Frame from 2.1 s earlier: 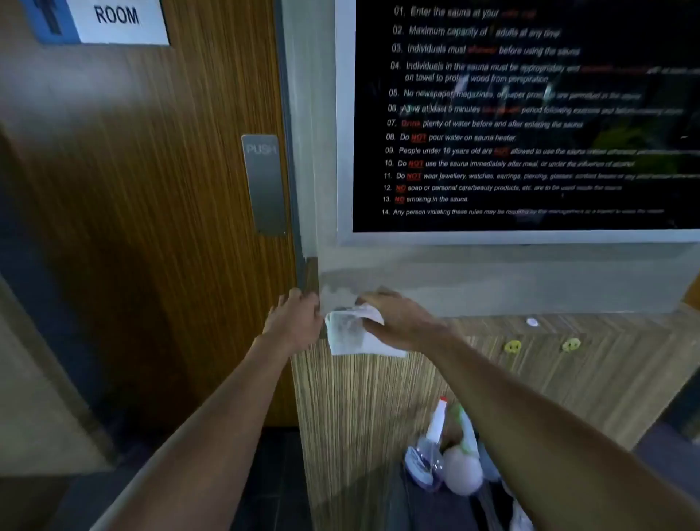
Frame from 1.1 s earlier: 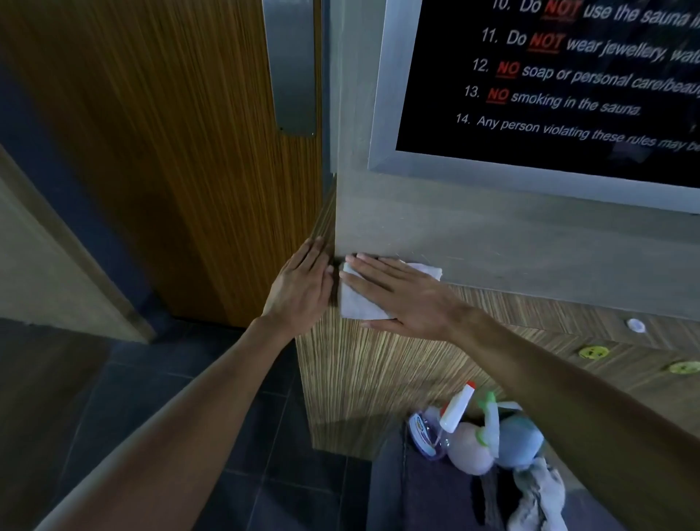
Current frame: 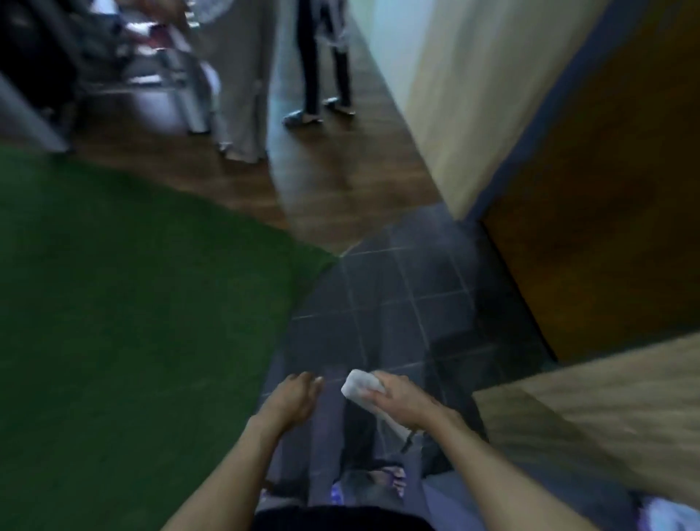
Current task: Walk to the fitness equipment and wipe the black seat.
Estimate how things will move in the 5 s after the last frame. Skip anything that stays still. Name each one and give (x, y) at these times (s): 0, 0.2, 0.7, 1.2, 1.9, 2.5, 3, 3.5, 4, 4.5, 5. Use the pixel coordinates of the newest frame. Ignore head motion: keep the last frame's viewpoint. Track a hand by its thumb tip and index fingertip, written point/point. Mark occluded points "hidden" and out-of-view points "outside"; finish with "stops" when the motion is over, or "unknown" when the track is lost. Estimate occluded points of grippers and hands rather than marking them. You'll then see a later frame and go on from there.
white towel: (369, 394) (264, 409) outside outside outside outside hidden hidden hidden hidden hidden
left hand: (318, 378)/(310, 389) (200, 418)/(198, 434) outside outside outside outside unknown
right hand: (357, 391)/(366, 389) (244, 411)/(254, 401) outside outside outside outside unknown

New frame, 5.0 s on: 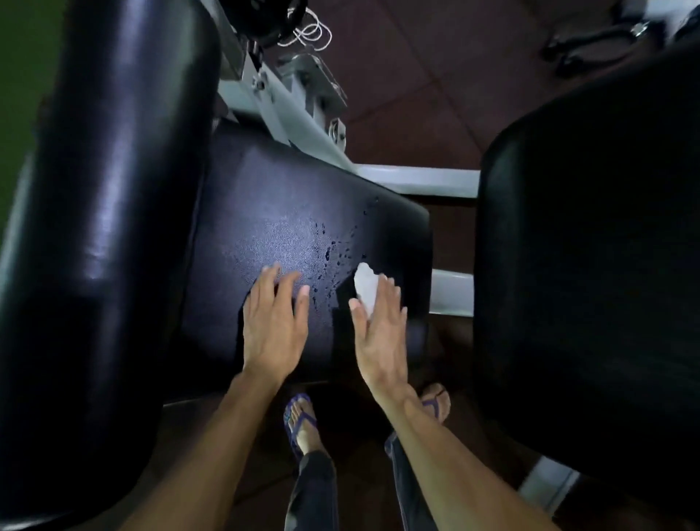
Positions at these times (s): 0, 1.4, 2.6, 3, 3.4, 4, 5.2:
white towel: (367, 289) (421, 252) (393, 291) (354, 247) (352, 294) (322, 331) (299, 172)
left hand: (301, 290)/(294, 278) (290, 263)/(266, 231) (289, 263)/(266, 232) (289, 261)/(267, 231) (297, 261)/(277, 235) (333, 347)/(336, 321) (335, 177)/(320, 160)
right hand: (354, 300)/(382, 275) (404, 244)/(433, 237) (377, 299)/(398, 273) (321, 250)/(339, 224) (392, 287)/(406, 261) (391, 295)/(408, 270) (385, 293)/(408, 270)

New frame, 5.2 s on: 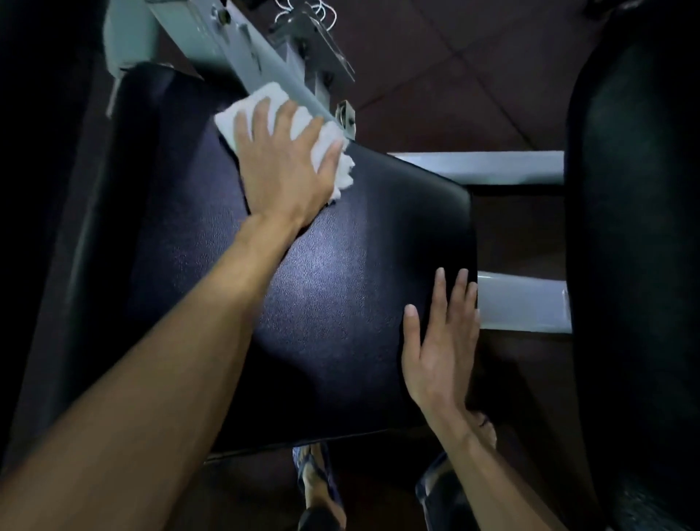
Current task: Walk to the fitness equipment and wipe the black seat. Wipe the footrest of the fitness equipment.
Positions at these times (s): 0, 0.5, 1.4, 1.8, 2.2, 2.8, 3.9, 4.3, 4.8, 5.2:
white towel: (284, 140) (271, 223) (324, 180) (387, 321) (386, 328) (401, 219) (382, 290) (389, 276) outside outside
left hand: (335, 145)/(316, 127) (302, 223)/(294, 206) (368, 190)/(351, 179) (365, 280)/(361, 246) (301, 251)/(284, 209) (309, 249)/(288, 206) (309, 250)/(288, 207) (308, 250)/(288, 207) outside/(373, 528) outside
right hand: (414, 306)/(443, 273) (415, 308)/(445, 273) (414, 308)/(442, 273) (454, 302)/(466, 268) (343, 316)/(363, 275) (357, 190)/(399, 167) (328, 313)/(371, 256) (362, 282)/(382, 245) outside outside

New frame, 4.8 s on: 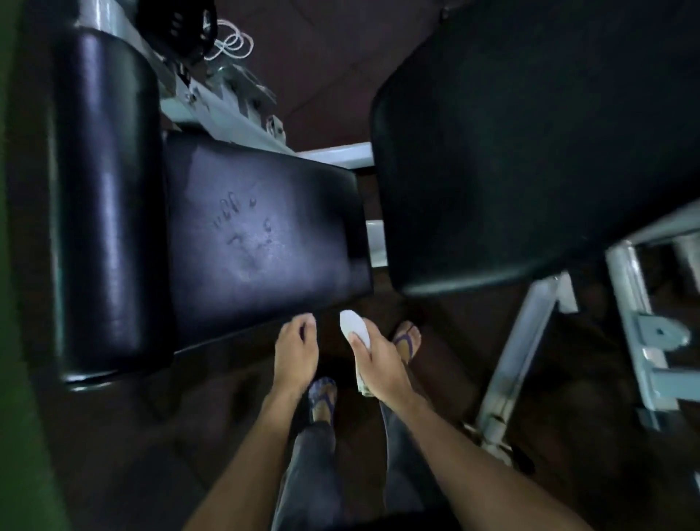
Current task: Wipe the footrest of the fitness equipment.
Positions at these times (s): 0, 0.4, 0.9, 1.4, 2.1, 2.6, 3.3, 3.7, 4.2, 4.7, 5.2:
white towel: (357, 342) (460, 505) outside outside outside outside outside outside outside outside outside
left hand: (310, 322)/(315, 321) (397, 463)/(391, 465) outside outside outside outside outside outside outside outside outside
right hand: (352, 334)/(353, 317) (463, 502)/(473, 476) outside outside outside outside outside outside outside outside outside

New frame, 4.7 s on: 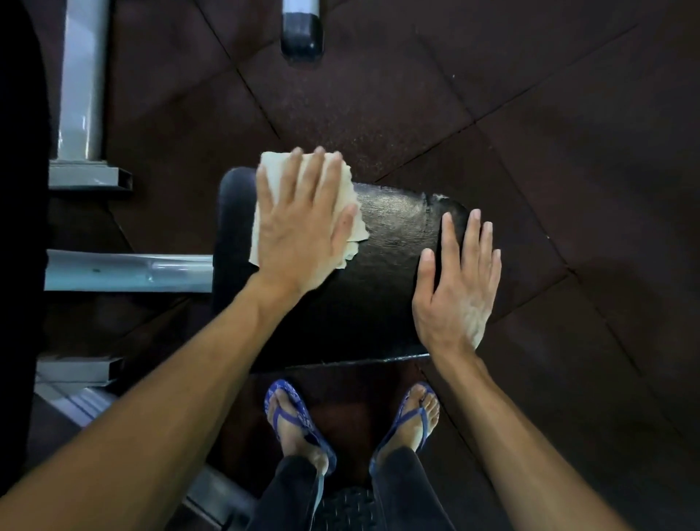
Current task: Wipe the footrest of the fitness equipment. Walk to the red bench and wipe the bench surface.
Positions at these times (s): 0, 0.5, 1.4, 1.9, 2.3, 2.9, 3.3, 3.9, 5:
white towel: (306, 210) (296, 213) (385, 267) (438, 293) (385, 286) (412, 247) (413, 239) (456, 337) hidden
left hand: (343, 203)/(323, 158) (336, 212)/(322, 177) (354, 240)/(350, 200) (284, 263)/(267, 221) (286, 262)/(269, 220) (286, 262)/(268, 220) (285, 264)/(268, 223) (304, 335)/(300, 307) outside
right hand: (434, 251)/(455, 218) (433, 251)/(456, 217) (467, 251)/(482, 215) (398, 305)/(414, 256) (342, 310)/(354, 257) (376, 260)/(418, 208) (349, 255)/(403, 206) (453, 337)/(454, 290) unknown

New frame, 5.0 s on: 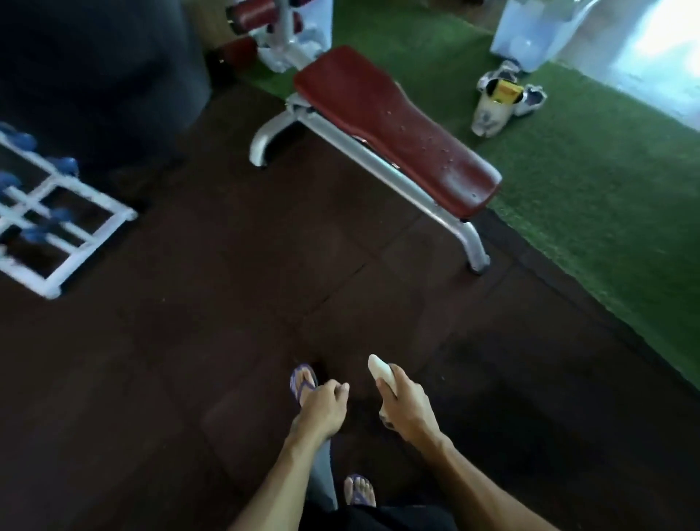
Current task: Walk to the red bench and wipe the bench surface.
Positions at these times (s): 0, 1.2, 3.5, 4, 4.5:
white towel: (383, 379) (463, 158) (471, 176) (436, 148) (425, 147)
left hand: (344, 385)/(343, 401) (435, 126)/(431, 135) (423, 140)/(427, 128) (426, 135)/(427, 129) (431, 146)/(435, 142)
right hand: (380, 379)/(383, 377) (465, 151)/(467, 153) (463, 170)/(473, 170) (436, 151)/(448, 145) (453, 167)/(467, 168)

